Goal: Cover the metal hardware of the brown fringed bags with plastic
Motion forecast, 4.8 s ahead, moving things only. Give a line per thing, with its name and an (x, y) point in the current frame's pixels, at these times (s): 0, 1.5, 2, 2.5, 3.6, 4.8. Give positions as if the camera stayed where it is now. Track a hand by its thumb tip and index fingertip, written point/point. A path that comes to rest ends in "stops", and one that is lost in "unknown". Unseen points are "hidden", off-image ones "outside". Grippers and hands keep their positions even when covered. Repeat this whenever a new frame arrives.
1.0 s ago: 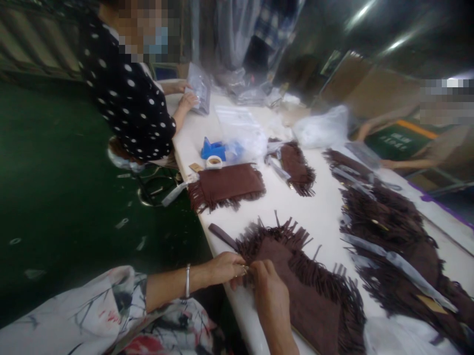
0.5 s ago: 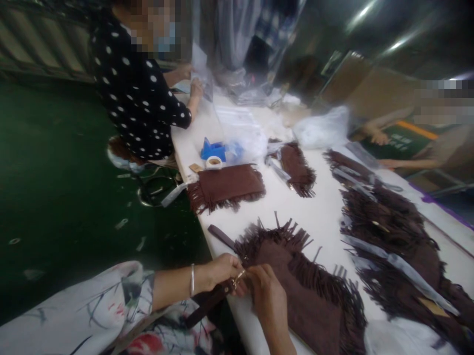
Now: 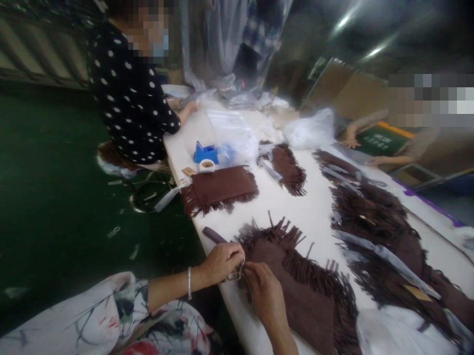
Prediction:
brown fringed clutch bag with wrist strap: (298, 288) hidden hidden (293, 287) (290, 291) (283, 271)

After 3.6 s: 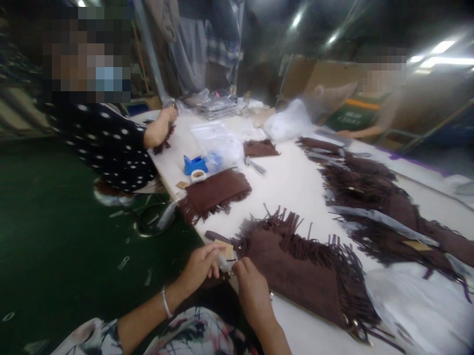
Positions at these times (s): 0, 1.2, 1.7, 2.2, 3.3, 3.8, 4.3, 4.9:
brown fringed clutch bag with wrist strap: (296, 270) (286, 254) (287, 255) (285, 251) (288, 253) (300, 263) stops
small clear plastic sleeve: hidden hidden hidden outside outside outside outside (250, 328)
left hand: (219, 249)/(225, 248) (245, 251)/(251, 244) (245, 259)/(252, 250) (244, 259)/(250, 250) (245, 260)/(248, 245) (292, 328)/(304, 324) outside (253, 330)/(248, 329)
right hand: (244, 277)/(234, 276) (317, 294)/(316, 280) outside outside outside outside outside (264, 322)/(265, 341)

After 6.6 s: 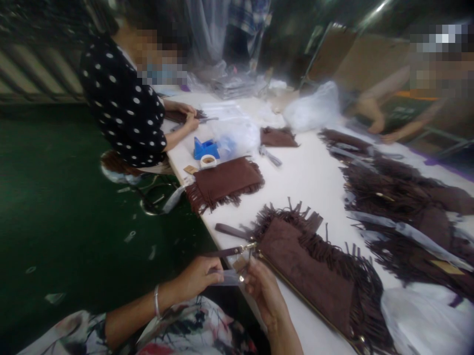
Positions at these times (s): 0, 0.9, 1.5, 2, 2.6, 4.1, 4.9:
small clear plastic sleeve: (228, 279) (240, 281) (242, 282) (244, 279) (245, 280) (229, 282) (238, 286)
left hand: (223, 278)/(220, 281) (236, 279)/(233, 281) (234, 279)/(234, 283) (235, 274)/(236, 278) (237, 278)/(236, 282) (232, 275)/(226, 281) (249, 269)/(249, 281)
right hand: (252, 261)/(247, 266) (245, 260)/(242, 262) (246, 259)/(244, 268) (248, 267)/(244, 267) (250, 263)/(246, 266) (252, 261)/(251, 271) (253, 266)/(252, 277)

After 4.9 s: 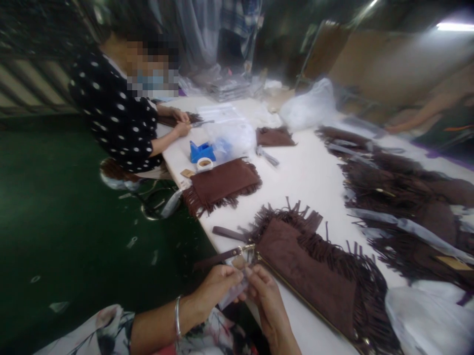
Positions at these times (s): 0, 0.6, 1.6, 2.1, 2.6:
small clear plastic sleeve: (236, 290) (243, 275) (253, 276) (241, 292) (247, 291)
left hand: (246, 272)/(247, 284) (249, 261)/(252, 271) (258, 259)/(256, 262) (252, 268)/(248, 271) (251, 268)/(247, 273)
right hand: (251, 268)/(250, 280) (254, 273)/(249, 279) (266, 268)/(262, 274) (255, 279)/(252, 277) (261, 279)/(258, 280)

